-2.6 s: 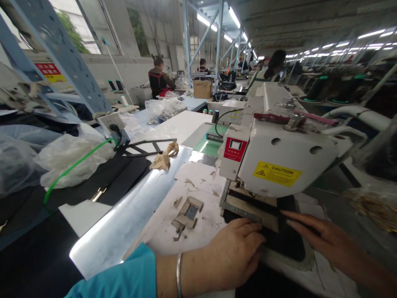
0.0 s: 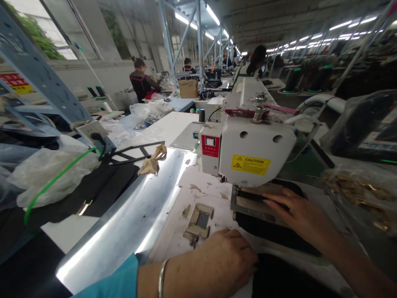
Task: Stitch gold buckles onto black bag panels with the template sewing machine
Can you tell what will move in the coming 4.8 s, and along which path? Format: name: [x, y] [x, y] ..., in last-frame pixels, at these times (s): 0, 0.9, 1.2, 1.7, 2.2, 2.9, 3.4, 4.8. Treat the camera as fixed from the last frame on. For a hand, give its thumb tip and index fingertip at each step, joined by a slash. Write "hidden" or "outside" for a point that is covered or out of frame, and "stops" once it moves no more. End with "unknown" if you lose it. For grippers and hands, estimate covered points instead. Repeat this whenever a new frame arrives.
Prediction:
black fabric strap: [254, 197] [259, 197] [269, 200] [254, 197] [254, 195] [257, 198] [263, 199] [275, 202]
gold buckle: hidden hidden hidden hidden hidden [329, 219] [318, 214] [295, 206]
left hand: [254, 274]/[251, 272] [269, 228]/[251, 197] [270, 229]/[261, 199] [294, 231]/[291, 206] [294, 233]/[292, 206] [307, 236]/[294, 209] [312, 246]/[295, 216] [278, 222]/[273, 200]
right hand: [267, 201]/[260, 196] [264, 200]/[255, 195] [283, 205]/[275, 197] [362, 199]/[351, 198] unknown

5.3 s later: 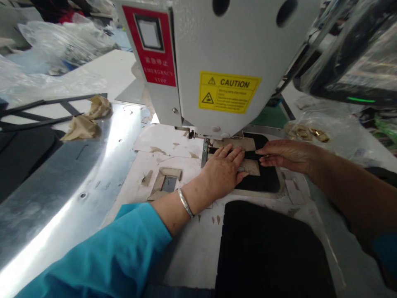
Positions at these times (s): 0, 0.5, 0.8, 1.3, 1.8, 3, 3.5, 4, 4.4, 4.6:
black fabric strap: [247, 155] [247, 155] [246, 155] [245, 155] [229, 153] [248, 154] [236, 155] [235, 155] [225, 152] [214, 150]
gold buckle: [264, 157] [264, 157] [263, 158] [260, 158] [258, 160] [270, 161] [259, 161] [259, 161] [248, 158] [237, 157]
left hand: [247, 172]/[244, 152] [246, 173]/[243, 153] [246, 173]/[243, 153] [246, 173]/[243, 153] [260, 177]/[253, 157] [254, 175]/[249, 164] [227, 177]/[217, 159] [225, 175]/[216, 158] [213, 169]/[206, 155] [202, 166]/[195, 155]

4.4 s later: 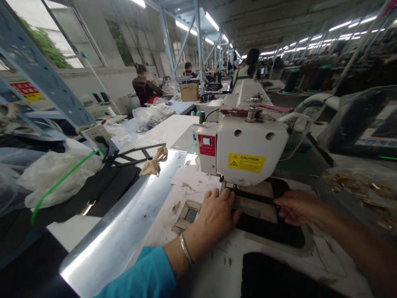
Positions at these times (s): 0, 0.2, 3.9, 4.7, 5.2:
black fabric strap: [253, 196] [242, 193] hidden hidden hidden
gold buckle: [279, 205] [266, 202] hidden hidden [335, 285]
black bag panel: [265, 219] [265, 219] [278, 250] [250, 250] [250, 250]
left hand: [241, 211]/[235, 196] [230, 207]/[225, 196] unknown
right hand: [273, 199]/[276, 203] [262, 197]/[264, 200] [311, 279]/[319, 264] unknown

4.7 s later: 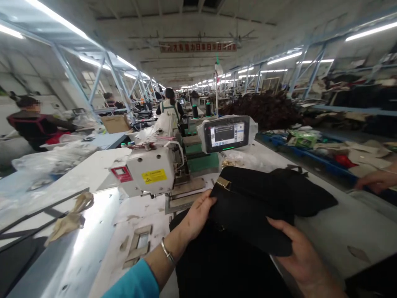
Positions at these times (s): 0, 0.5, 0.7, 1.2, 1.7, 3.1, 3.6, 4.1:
black bag panel: [198, 244] [198, 244] [198, 244] [198, 244] [198, 244] [198, 244] [223, 248] [229, 241]
black bag panel with gold buckle: [251, 209] [271, 203] [274, 202] [282, 200] [303, 208] [274, 195] stops
left hand: [218, 199]/[221, 199] [249, 187]/[244, 185] [256, 184]/[249, 183] [265, 184]/[254, 183] [310, 229]/[296, 230] [155, 217]/[162, 236] [177, 264]/[173, 246] [177, 263]/[173, 244]
right hand: [266, 218]/[264, 213] [279, 216]/[276, 210] [282, 216]/[278, 210] [297, 207]/[291, 204] [322, 194]/[321, 193] [241, 222]/[239, 219] [220, 218]/[229, 218] [224, 209]/[227, 209]

